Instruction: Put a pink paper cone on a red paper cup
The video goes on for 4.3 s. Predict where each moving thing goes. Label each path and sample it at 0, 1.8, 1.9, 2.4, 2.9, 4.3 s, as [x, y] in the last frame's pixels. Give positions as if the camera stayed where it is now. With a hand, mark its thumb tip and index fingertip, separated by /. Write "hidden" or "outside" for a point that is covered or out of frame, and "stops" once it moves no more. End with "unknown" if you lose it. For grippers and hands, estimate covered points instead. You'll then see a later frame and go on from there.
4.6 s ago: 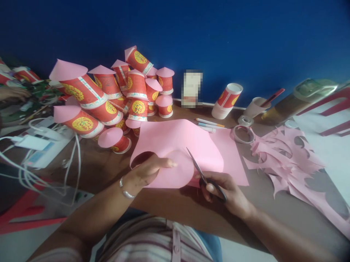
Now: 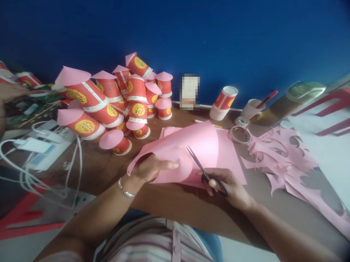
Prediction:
pink paper sheet with round cutouts: [178, 151] [179, 152] [179, 151] [177, 152] [185, 160] hidden
left hand: [178, 164]/[179, 161] [177, 165]/[181, 156] [178, 165]/[184, 155] [177, 169]/[183, 160] [176, 176]/[182, 170] unknown
right hand: [208, 180]/[201, 183] [208, 181]/[202, 186] [210, 179]/[199, 179] [210, 183]/[202, 187] [212, 187]/[199, 188] [198, 182]/[193, 176]

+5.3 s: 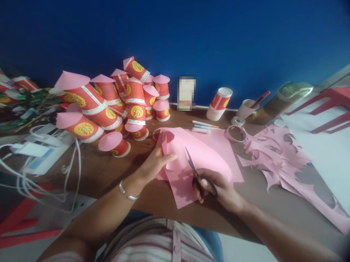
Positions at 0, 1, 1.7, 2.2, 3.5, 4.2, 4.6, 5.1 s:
black-handled scissors: [196, 175] [196, 174] [196, 173] [196, 172] [197, 173] [207, 175] [215, 172] [201, 181]
pink paper sheet with round cutouts: [192, 162] [195, 161] [194, 161] [194, 161] [192, 161] [185, 155] [174, 156] [186, 157]
left hand: [178, 154]/[179, 151] [181, 159]/[180, 148] [179, 158]/[178, 144] [179, 158]/[179, 149] [180, 154]/[180, 148] [169, 142]/[169, 136] [167, 137]/[166, 120] [183, 132]/[189, 126]
right hand: [199, 179]/[188, 178] [195, 180]/[190, 178] [197, 179]/[190, 178] [198, 179]/[189, 177] [199, 179]/[189, 178] [208, 183]/[197, 179] [224, 183]/[206, 176] [201, 191]/[193, 184]

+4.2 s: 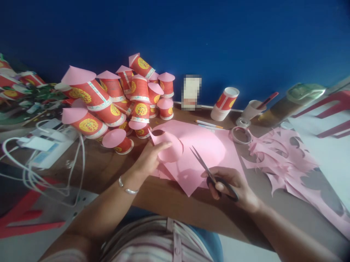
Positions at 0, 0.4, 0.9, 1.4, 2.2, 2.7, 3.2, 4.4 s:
black-handled scissors: [211, 176] [220, 173] [205, 182] [197, 180] [205, 168] [207, 166] stops
pink paper sheet with round cutouts: [189, 154] [179, 155] [190, 157] [197, 159] [189, 166] [194, 171] stops
left hand: [173, 141]/[173, 135] [172, 136]/[171, 119] [188, 131]/[194, 125] [199, 141]/[197, 136] [181, 145]/[184, 142] [186, 153]/[190, 151] stops
right hand: [213, 185]/[200, 179] [230, 185]/[210, 176] [205, 192]/[196, 185] [193, 186]/[194, 189] [206, 170]/[199, 174] [208, 169]/[198, 169] [209, 170]/[198, 168] [210, 169]/[199, 172]

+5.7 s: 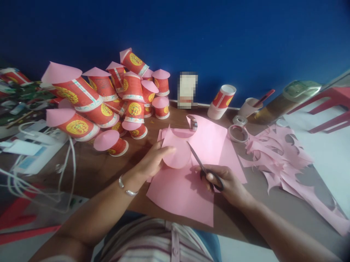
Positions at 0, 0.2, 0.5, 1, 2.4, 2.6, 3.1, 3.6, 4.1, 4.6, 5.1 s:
black-handled scissors: [203, 169] [203, 169] [201, 170] [201, 170] [201, 171] [201, 171] [202, 165] [207, 156] [201, 145] [200, 153] [197, 155]
pink paper sheet with round cutouts: [189, 173] [188, 175] [187, 179] [187, 179] [184, 183] [184, 183] [183, 181] stops
pink paper circle: hidden hidden hidden hidden [176, 153] [175, 153] [173, 148] [173, 151] [171, 147] [180, 141] [178, 142]
left hand: [179, 148]/[182, 144] [179, 145]/[181, 140] [181, 150]/[183, 147] [181, 150]/[183, 147] [180, 149]/[182, 147] [180, 149]/[181, 147] [177, 144]/[178, 141] [177, 146]/[178, 141] [178, 140]/[178, 137] [185, 133]/[181, 133] [182, 134]/[181, 137]
right hand: [205, 174]/[194, 172] [203, 176]/[193, 172] [202, 177]/[192, 172] [204, 176]/[191, 172] [201, 176]/[200, 183] [201, 176]/[199, 182] [202, 168]/[195, 168] [207, 160]/[200, 158] [199, 147]/[194, 144] [195, 156]/[193, 151] [193, 162]/[192, 158]

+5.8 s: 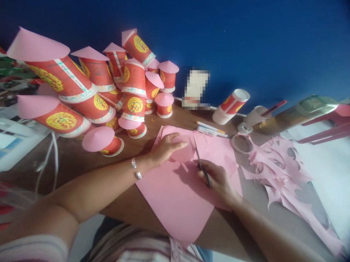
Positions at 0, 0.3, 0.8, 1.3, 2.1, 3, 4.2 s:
left hand: [189, 141]/[185, 142] [188, 142]/[186, 141] [189, 143]/[187, 142] [189, 142]/[186, 141] [187, 140]/[179, 133] unknown

